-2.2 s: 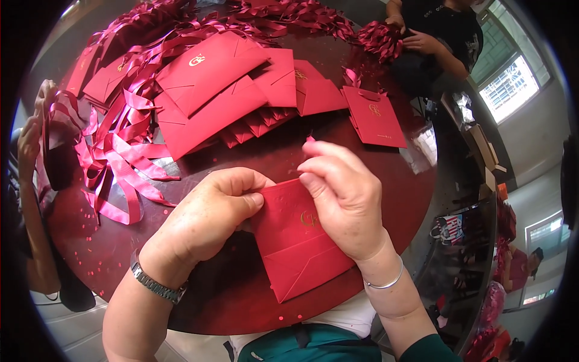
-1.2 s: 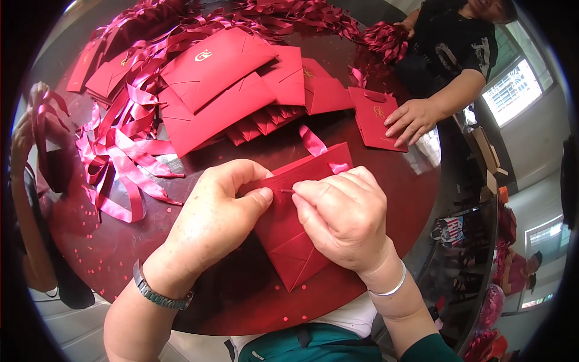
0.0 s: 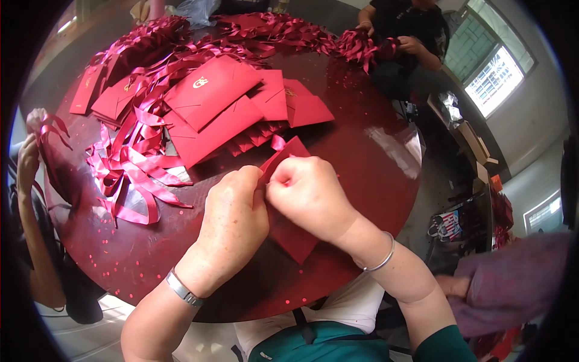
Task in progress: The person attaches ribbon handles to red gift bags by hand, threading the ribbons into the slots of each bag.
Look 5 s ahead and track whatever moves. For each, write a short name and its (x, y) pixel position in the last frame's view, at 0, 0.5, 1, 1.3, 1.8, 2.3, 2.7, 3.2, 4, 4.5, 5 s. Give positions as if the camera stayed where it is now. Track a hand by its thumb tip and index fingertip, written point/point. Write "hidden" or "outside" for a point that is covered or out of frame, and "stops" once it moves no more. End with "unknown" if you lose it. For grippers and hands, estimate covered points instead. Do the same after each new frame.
red gift bag with gold logo: (291, 217) (301, 202) (318, 236) (315, 238) (306, 242) (321, 250) (307, 252) (287, 230) (299, 254) (309, 238) (273, 224)
pink satin ribbon: (279, 143) (294, 149) (323, 242) (319, 244) (312, 238) (283, 178) (282, 209) (281, 188) (280, 218) (274, 223) hidden
left hand: (254, 192)/(258, 179) (259, 187)/(264, 173) (278, 203)/(294, 195) (276, 205)/(282, 199) (263, 210)/(266, 204) (272, 214)/(279, 206) (274, 217)/(280, 199) (255, 193)/(258, 181) (267, 208)/(271, 209) (270, 220)/(275, 214) (244, 211)/(249, 191)
right hand: (274, 183)/(277, 187) (271, 185)/(283, 180) (303, 188)/(293, 188) (292, 196)/(282, 193) (263, 198)/(269, 192) (296, 133)/(288, 129) (296, 129)/(295, 121) (298, 186)/(292, 182) (283, 193)/(275, 196) (272, 207)/(258, 201) (261, 194)/(256, 191)

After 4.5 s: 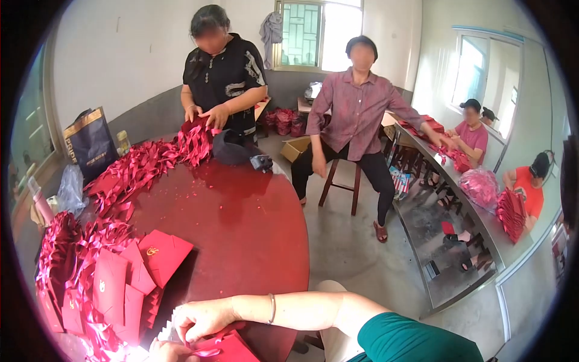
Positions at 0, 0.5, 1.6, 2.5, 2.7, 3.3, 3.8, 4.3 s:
red gift bag with gold logo: (226, 351) (214, 347) (226, 341) (214, 347) (211, 356) (180, 337) (187, 305) (206, 319)
pink satin ribbon: (206, 350) hidden hidden (188, 339) (183, 343) (163, 320) (175, 254) hidden
left hand: (192, 357)/(191, 352) (186, 353)/(179, 339) (186, 345)/(186, 331) (188, 353)/(187, 348) (178, 352)/(174, 349) (145, 333)/(148, 334) (132, 319)/(110, 311) (194, 329)/(169, 311)
right hand: (195, 343)/(187, 343) (185, 337)/(183, 336) (192, 333)/(188, 331) (196, 316)/(194, 313) (185, 313)/(185, 309) (191, 330)/(173, 320) (221, 324)/(200, 318) outside

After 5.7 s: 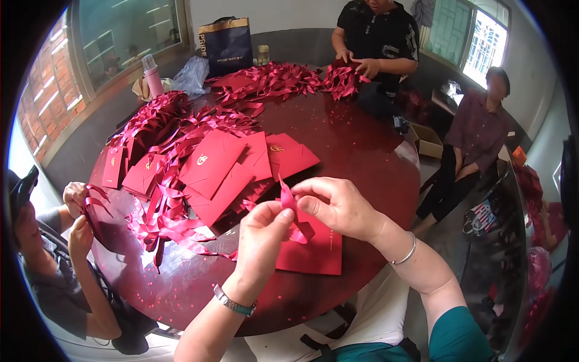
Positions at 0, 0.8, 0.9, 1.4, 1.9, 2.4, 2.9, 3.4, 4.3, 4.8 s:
red gift bag with gold logo: (312, 244) (305, 237) (301, 240) (284, 258) (285, 260) (287, 266) (289, 264) (291, 269) (295, 273) (285, 269)
pink satin ribbon: (291, 213) (399, 193) (380, 217) (361, 219) (352, 221) (354, 215) (347, 221) (318, 244) (320, 240) (320, 233)
left hand: (290, 209)/(292, 208) (280, 234)/(267, 228) (273, 232)/(265, 224) (262, 243)/(267, 221) (261, 244)/(268, 228) (257, 244)/(266, 227) (262, 242)/(269, 223) (269, 246)/(270, 228) (282, 252)/(286, 235) (256, 240)/(260, 223)
right hand: (296, 203)/(295, 193) (406, 137)/(402, 131) (352, 174)/(347, 165) (281, 225)/(281, 224) (279, 231)/(283, 229) (275, 231)/(281, 227) (281, 226)/(283, 224) (278, 219)/(281, 215) (264, 190)/(261, 181) (367, 216)/(362, 208)

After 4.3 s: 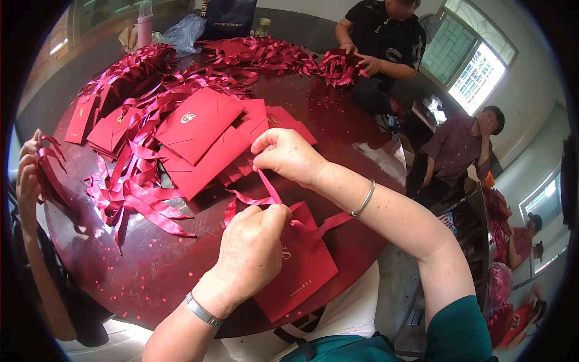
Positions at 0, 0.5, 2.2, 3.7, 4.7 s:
red gift bag with gold logo: (293, 262) (280, 257) (278, 228) (276, 222) (281, 223)
pink satin ribbon: (312, 226) (306, 219) (275, 167) (283, 179) (276, 183)
left hand: (276, 237)/(287, 218) (246, 221)/(254, 201) (242, 213)/(244, 210) (241, 215)/(238, 209) (240, 218)/(238, 211)
right hand: (255, 163)/(253, 152) (358, 206)/(353, 198) (267, 201)/(267, 193) (264, 209)/(265, 208) (256, 211)/(257, 211)

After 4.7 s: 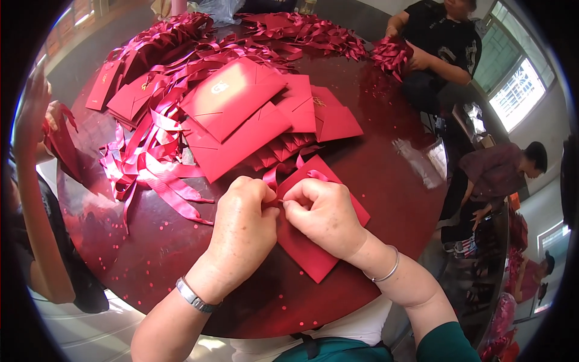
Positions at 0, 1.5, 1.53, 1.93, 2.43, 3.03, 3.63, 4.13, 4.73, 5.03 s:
red gift bag with gold logo: (315, 222) (308, 231) (308, 231) (315, 232) (314, 241) (326, 264) (332, 266) (324, 265) (337, 206) (389, 133)
pink satin ribbon: (317, 175) (324, 178) (325, 178) (309, 162) (292, 174) (273, 214) (308, 199) (304, 191) (305, 166) (401, 124)
left hand: (268, 209)/(268, 202) (266, 203)/(273, 193) (266, 204)/(274, 193) (272, 204)/(277, 195) (278, 225)/(278, 223) (208, 163)/(209, 157) (310, 220)/(310, 214) (309, 225)/(305, 218) (267, 175)/(259, 165) (232, 139)/(210, 118)
right hand: (289, 205)/(290, 204) (287, 204)/(289, 197) (286, 204)/(288, 194) (297, 202)/(297, 189) (295, 223)/(296, 217) (315, 210)/(309, 208) (314, 182)/(320, 188) (313, 166)/(317, 176) (355, 180)/(345, 137) (402, 136)/(417, 133)

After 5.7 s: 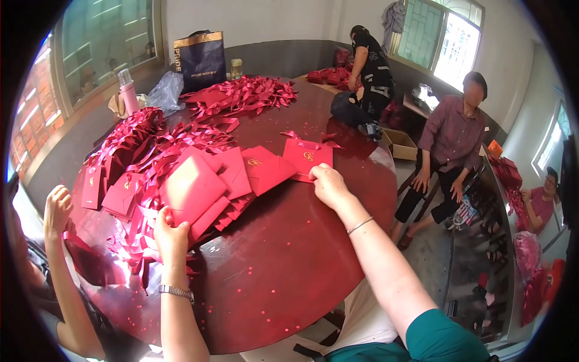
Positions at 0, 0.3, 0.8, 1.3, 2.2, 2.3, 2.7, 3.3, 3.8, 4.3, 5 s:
red gift bag with gold logo: (192, 187) (199, 183) (273, 232) (247, 211) (299, 271) (305, 273) (304, 269) (275, 269) (270, 272) (271, 287) (274, 287)
pink satin ribbon: (310, 144) (302, 141) stops
pink satin ribbon: hidden hidden hidden hidden (171, 263) (164, 261) (185, 251) (317, 201) (304, 205) (300, 212) (296, 257)
left hand: (186, 223)/(168, 207) (185, 222)/(165, 200) (228, 244)/(231, 233) (211, 228)/(195, 210) (273, 248)/(268, 233) (279, 245)/(272, 229) (291, 259)/(282, 243) (254, 249)/(251, 242) (254, 254)/(252, 244) (247, 255)/(246, 253) (248, 248)/(254, 245)
right hand: (318, 179)/(313, 177) (311, 170)/(303, 166) (281, 169)/(251, 187) (266, 193)/(257, 184) (205, 257)/(189, 258) (201, 269)/(191, 272) (192, 187)/(186, 185) (275, 228)/(274, 227) (271, 243)/(275, 243) (262, 253)/(263, 245) (269, 248)/(269, 241)

